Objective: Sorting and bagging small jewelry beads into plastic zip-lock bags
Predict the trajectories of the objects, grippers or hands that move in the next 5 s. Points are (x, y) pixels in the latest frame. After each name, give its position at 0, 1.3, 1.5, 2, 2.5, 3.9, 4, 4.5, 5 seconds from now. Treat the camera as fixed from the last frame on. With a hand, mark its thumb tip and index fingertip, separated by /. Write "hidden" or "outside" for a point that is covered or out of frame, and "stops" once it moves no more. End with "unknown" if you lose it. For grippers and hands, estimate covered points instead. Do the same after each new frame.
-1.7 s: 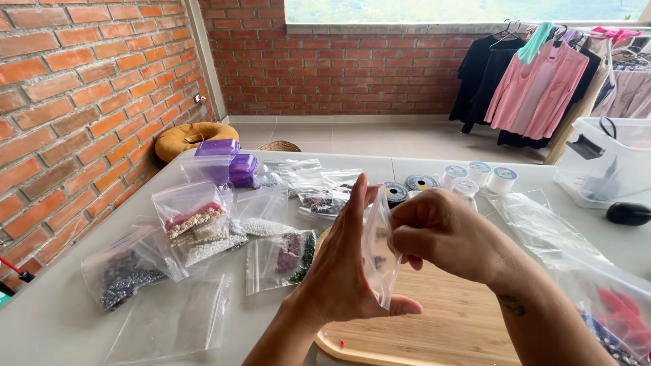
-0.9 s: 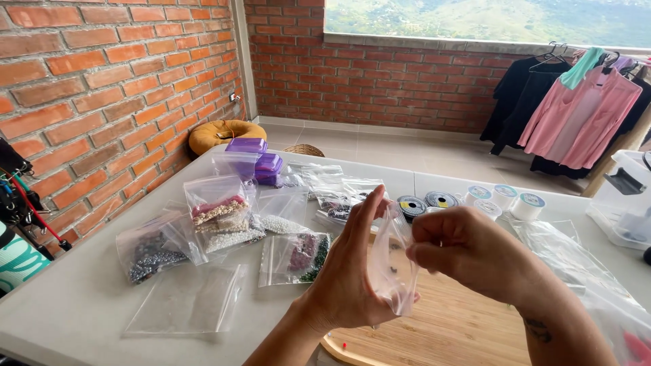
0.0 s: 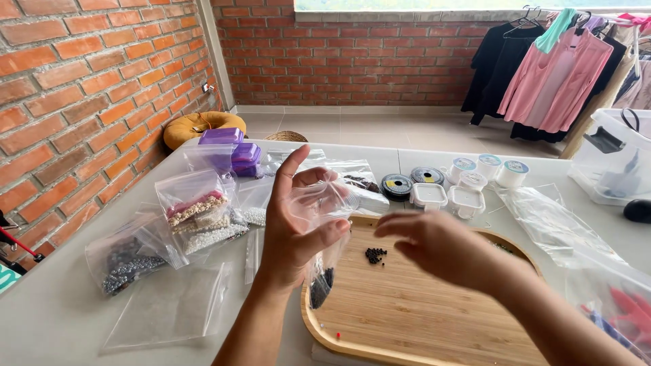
clear zip bag with black beads: (323, 239) (353, 244) (353, 243) (353, 253) (345, 245) (333, 239) (334, 239) (341, 241) (352, 241)
left hand: (342, 223)/(309, 151) (388, 271)/(351, 170) (388, 272)/(350, 170) (390, 270)/(355, 174) (371, 248)/(340, 166) (358, 233)/(326, 161) (359, 234)/(327, 162) (366, 239)/(337, 167) (383, 255)/(344, 171)
right hand: (399, 240)/(372, 233) (391, 263)/(386, 274) (392, 257)/(383, 252) (357, 231)/(349, 244) (369, 195)/(355, 194) (383, 273)/(361, 257) (377, 282)/(350, 269) (401, 278)/(385, 274) (387, 269)/(394, 276)

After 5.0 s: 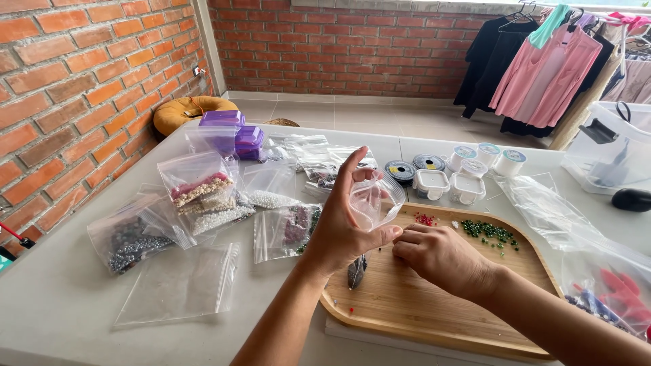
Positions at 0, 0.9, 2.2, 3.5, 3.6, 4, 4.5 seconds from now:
left hand: (402, 233)/(363, 153) (402, 237)/(370, 154) (400, 228)/(367, 153) (395, 221)/(361, 149) (394, 223)/(361, 149) (397, 227)/(365, 153) (399, 226)/(367, 152)
right hand: (397, 250)/(403, 257) (390, 185)/(380, 188) (419, 198)/(414, 204) (382, 243)/(396, 249) (389, 223)/(398, 229) (411, 182)/(408, 183) (419, 253)/(408, 255)

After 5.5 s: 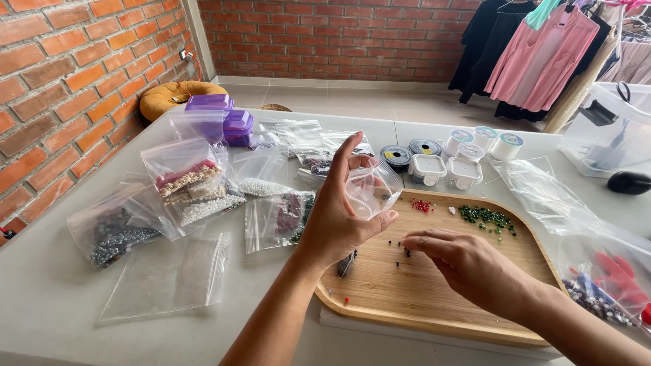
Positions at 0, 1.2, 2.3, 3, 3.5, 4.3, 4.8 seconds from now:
right hand: (427, 250)/(403, 241) (408, 236)/(389, 201) (426, 250)/(402, 223) (413, 261)/(389, 228) (438, 256)/(416, 217) (414, 263)/(406, 265) (423, 215)/(420, 217)

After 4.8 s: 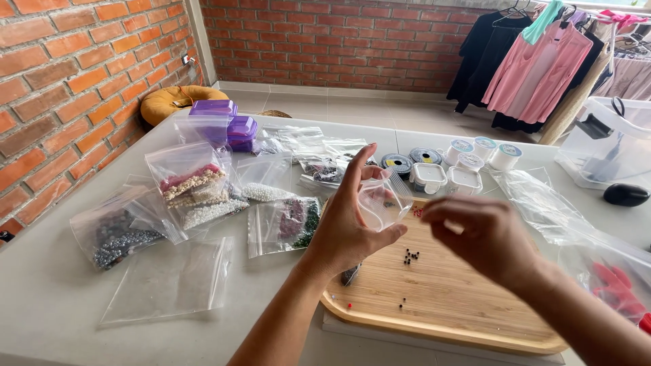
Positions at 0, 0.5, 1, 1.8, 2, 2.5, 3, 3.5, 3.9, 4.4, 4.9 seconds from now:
left hand: (405, 229)/(375, 146) (408, 234)/(381, 148) (404, 229)/(375, 146) (406, 233)/(380, 148) (407, 233)/(379, 146) (406, 233)/(374, 145) (404, 227)/(374, 143) (412, 240)/(388, 151) (408, 233)/(382, 148) stops
right hand: (425, 221)/(423, 224) (402, 180)/(396, 181) (400, 299)/(403, 305) (420, 207)/(428, 219) (395, 184)/(393, 185) (466, 345)/(461, 341) (432, 337)/(405, 294) (419, 191)/(417, 197) (419, 192)/(414, 196) (428, 299)/(405, 248) (441, 218)/(403, 189)

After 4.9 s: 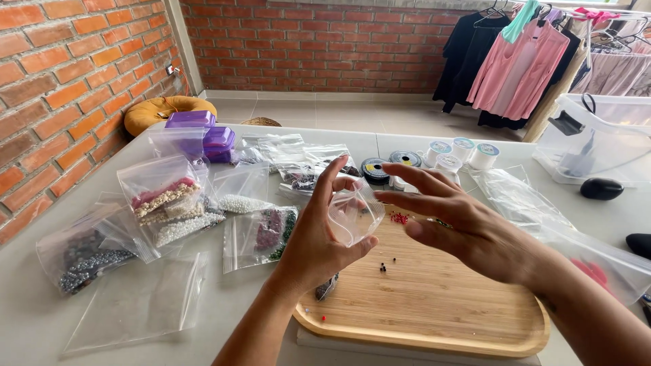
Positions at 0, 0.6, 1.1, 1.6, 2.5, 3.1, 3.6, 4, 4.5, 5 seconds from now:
clear zip bag with black beads: (349, 226) (344, 225) (340, 227) (345, 227) (333, 224) (338, 220) (340, 230) (386, 241) (432, 208) (405, 186)
left hand: (377, 241)/(346, 158) (373, 237)/(336, 154) (368, 235)/(332, 155) (373, 238)/(338, 155) (362, 227)/(318, 146) (366, 228)/(324, 148) (360, 237)/(332, 151) (372, 260)/(382, 191) (386, 247)/(394, 236) (350, 214)/(351, 203)
right hand: (404, 229)/(369, 200) (371, 204)/(368, 203) (379, 327)/(376, 265) (415, 223)/(388, 207) (404, 291)/(389, 258) (394, 235)/(398, 242) (352, 201)/(348, 207) (403, 208)/(404, 209) (441, 173)/(453, 112) (439, 161)/(448, 114)

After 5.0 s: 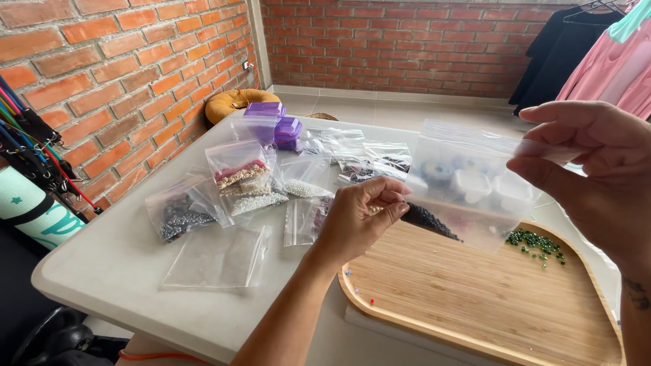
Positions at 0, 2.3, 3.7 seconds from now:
clear zip bag with black beads: (468, 185) (400, 246) hidden
clear zip bag with green beads: (308, 221) (308, 221) (278, 177)
left hand: (407, 207)/(409, 197) (273, 260)/(281, 255) (285, 164)/(256, 166)
right hand: (510, 162)/(526, 115) (436, 262)/(391, 213) (372, 154)/(372, 146)

